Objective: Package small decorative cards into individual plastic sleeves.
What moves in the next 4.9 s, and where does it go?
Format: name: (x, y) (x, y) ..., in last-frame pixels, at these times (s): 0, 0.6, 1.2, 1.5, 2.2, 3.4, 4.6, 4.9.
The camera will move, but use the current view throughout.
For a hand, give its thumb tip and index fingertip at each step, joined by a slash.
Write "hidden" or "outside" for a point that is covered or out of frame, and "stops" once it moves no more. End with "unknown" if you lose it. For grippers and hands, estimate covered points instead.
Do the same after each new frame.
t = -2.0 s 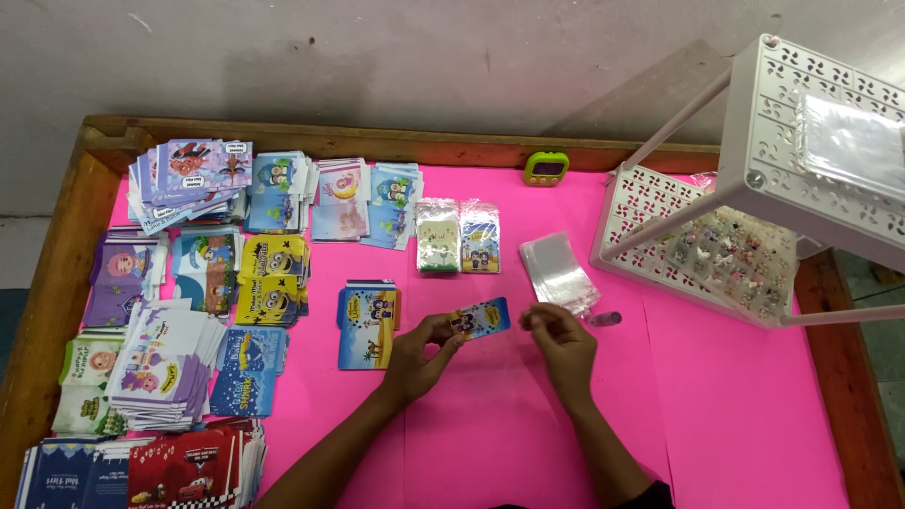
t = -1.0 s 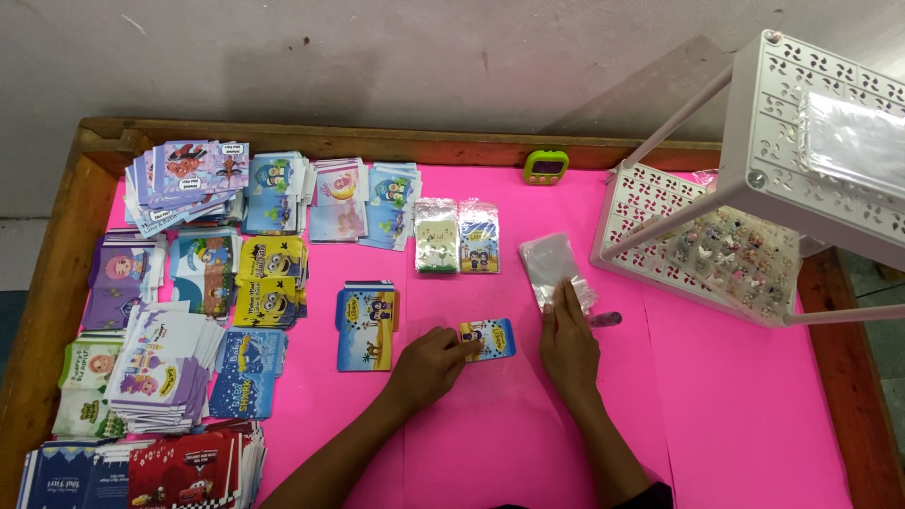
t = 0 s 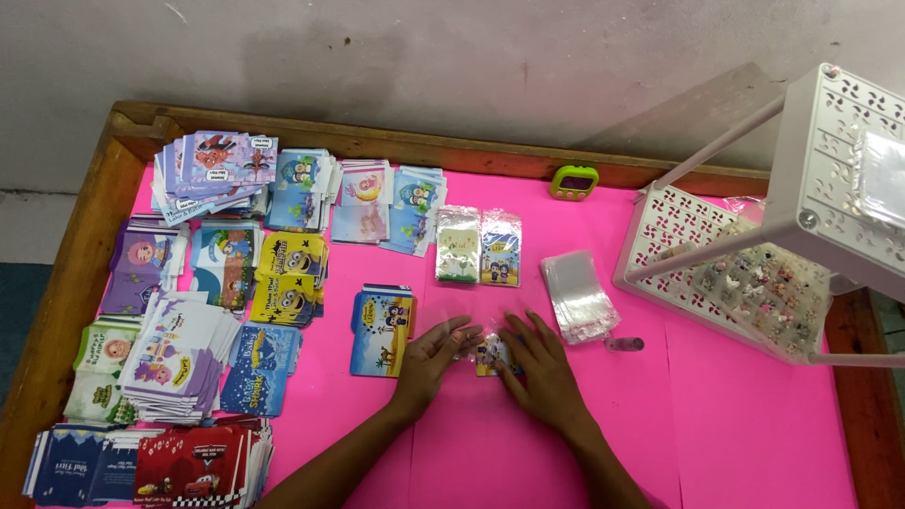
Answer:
folded blue cartoon card: (498, 355) (523, 351) (499, 364) (500, 364) (488, 349) (496, 341) stops
clear plastic sleeve: (461, 336) (470, 334) (471, 332) (465, 337) (477, 345) (499, 342) stops
left hand: (460, 336)/(470, 318) (460, 335)/(472, 319) (468, 343)/(483, 330) (474, 349)/(485, 334) (469, 344)/(472, 324) (476, 349)/(476, 341) stops
right hand: (497, 363)/(498, 328) (534, 342)/(538, 339) (511, 356)/(512, 350) (510, 357)/(510, 349) (510, 358)/(508, 358) stops

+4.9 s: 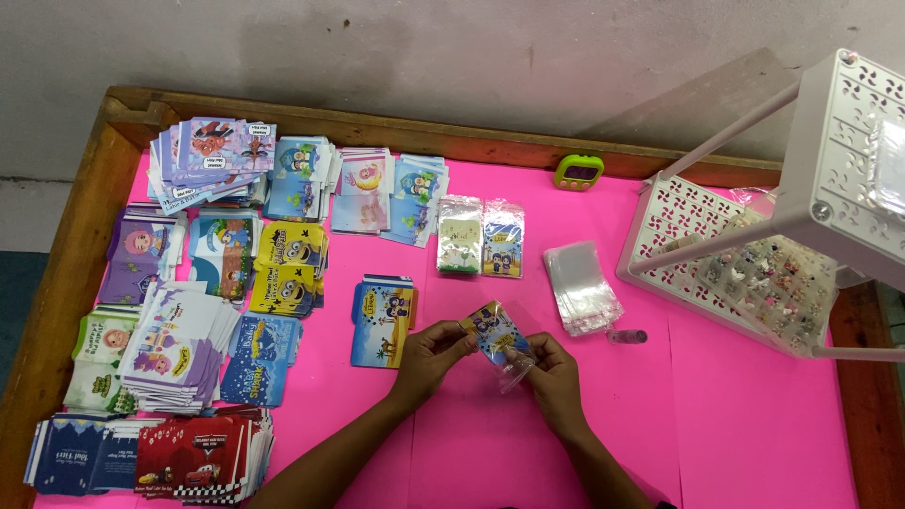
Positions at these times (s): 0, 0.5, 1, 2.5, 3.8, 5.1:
folded blue cartoon card: (498, 334) (498, 334) (499, 336) (508, 323) (511, 329) (521, 232)
clear plastic sleeve: (502, 341) (502, 340) (505, 340) (510, 315) (514, 322) (522, 225)
left hand: (474, 343)/(475, 334) (470, 338)/(476, 336) (467, 333)/(469, 318) (485, 349)/(485, 338) (488, 348)/(485, 347) (500, 345)/(502, 328)
right hand: (509, 354)/(515, 353) (512, 353)/(519, 353) (514, 350)/(523, 345) (522, 345)/(521, 342) (540, 340)/(547, 313) (524, 251)/(542, 241)

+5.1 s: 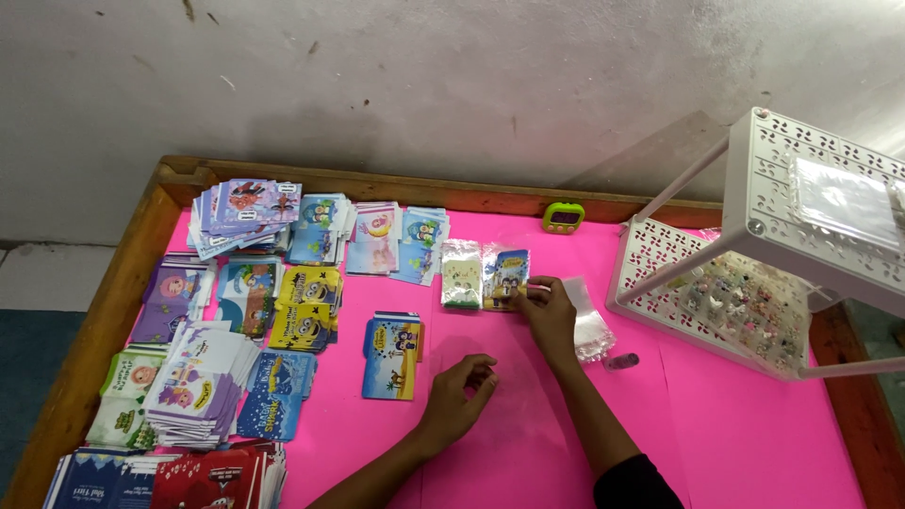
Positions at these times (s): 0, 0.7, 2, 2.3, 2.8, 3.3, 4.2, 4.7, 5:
folded blue cartoon card: (509, 276) (501, 284) (492, 287) stops
clear plastic sleeve: (509, 270) (501, 278) (492, 281) stops
unfolded blue cartoon card with white back: (392, 359) (392, 359) (380, 366) (380, 365) (403, 333) (473, 364) (470, 357) stops
purple glue stick: (622, 362) (622, 362) (622, 362) (622, 362) (622, 362) (611, 367) (491, 406) (477, 411) (483, 415)
left hand: (494, 378)/(496, 364) (494, 381)/(497, 366) (385, 337)/(384, 314) (382, 325)/(381, 320) (401, 339)/(402, 327) (491, 424)/(491, 388) (484, 407)/(476, 389) (475, 407)/(466, 391) (474, 407)/(472, 390)
right hand: (512, 292)/(528, 284) (506, 307)/(518, 296) (484, 400)/(482, 387) (485, 399)/(484, 384) (488, 403)/(485, 387) (580, 373)/(620, 356) (483, 415)/(493, 402) (489, 434)/(492, 417) (502, 413)/(487, 404)

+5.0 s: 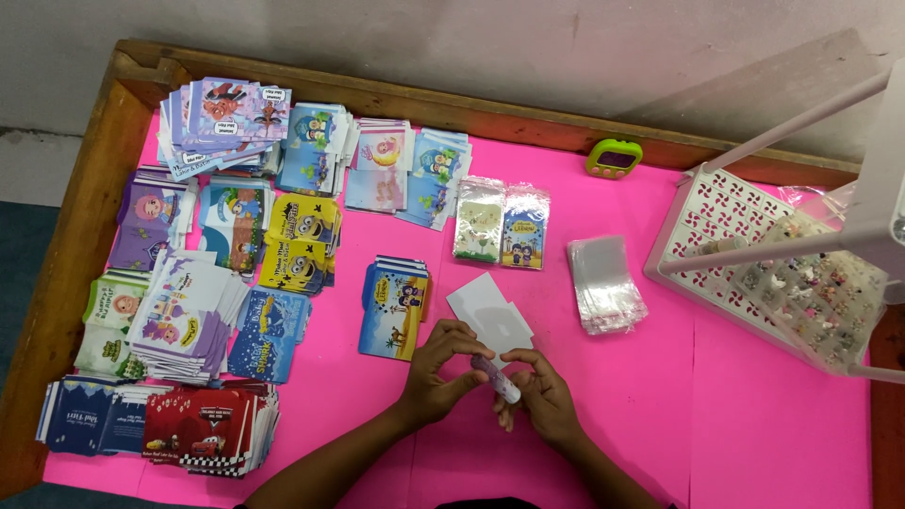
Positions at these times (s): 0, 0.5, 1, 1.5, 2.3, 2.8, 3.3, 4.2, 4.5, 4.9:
purple glue stick: (498, 379) (491, 372) (488, 369) (487, 371) (499, 364) (546, 348) (551, 353) (530, 332) (534, 336) (523, 381)
left hand: (489, 377)/(489, 355) (494, 386)/(490, 354) (502, 388)/(485, 353) (509, 387)/(483, 366) (504, 384)/(503, 344) (495, 350)/(499, 337) stops
right hand: (519, 377)/(502, 362) (506, 384)/(496, 380) (493, 390)/(503, 382) (497, 393)/(505, 377) (510, 379)/(514, 356) (543, 352)/(545, 341) (542, 359)/(554, 354) (523, 344)/(533, 331) (526, 349)/(536, 337) (526, 399)/(528, 385)

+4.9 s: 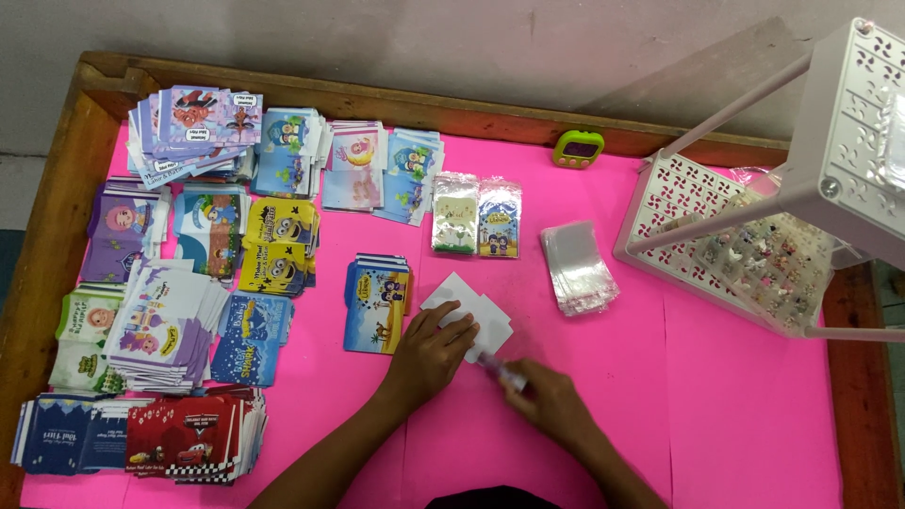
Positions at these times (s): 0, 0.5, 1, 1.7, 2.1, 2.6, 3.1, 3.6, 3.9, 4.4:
purple glue stick: (502, 372) (515, 356) (507, 320) (513, 364) (523, 341) (508, 319) (503, 313) (512, 359) (522, 348) (508, 324)
right hand: (506, 389)/(508, 375) (517, 374)/(519, 356) (502, 335)/(510, 322) (514, 384)/(515, 365) (517, 358)/(523, 344) (505, 333)/(512, 324) (495, 324)/(503, 313) (506, 378)/(512, 361) (516, 362)/(523, 350) (504, 335)/(511, 323)

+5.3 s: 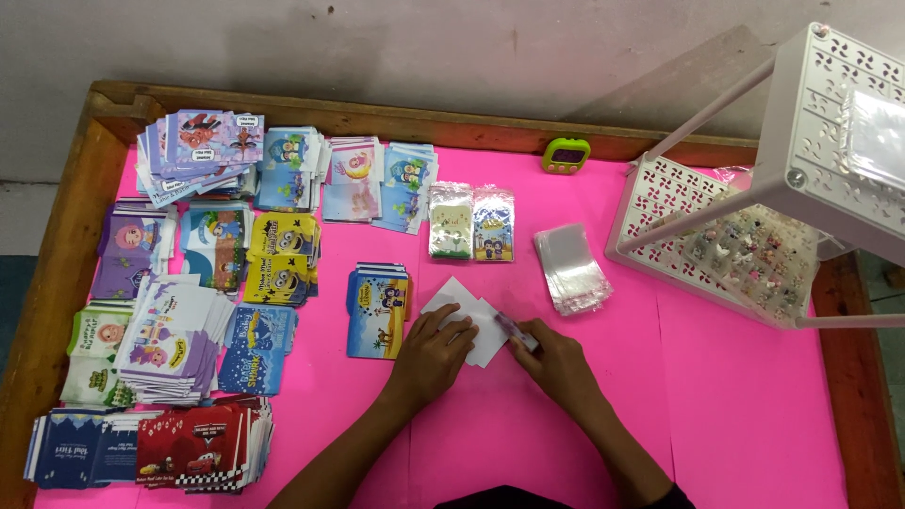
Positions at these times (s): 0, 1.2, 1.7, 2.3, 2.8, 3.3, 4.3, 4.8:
purple glue stick: (516, 332) (501, 320) (496, 317) (496, 385) (500, 381) (494, 313) (495, 380) (507, 368)
right hand: (513, 345)/(518, 331) (496, 331)/(502, 318) (491, 326)/(497, 317) (499, 404)/(494, 382) (501, 395)/(497, 377) (491, 324)/(497, 314) (497, 397)/(493, 374) (510, 384)/(509, 360)

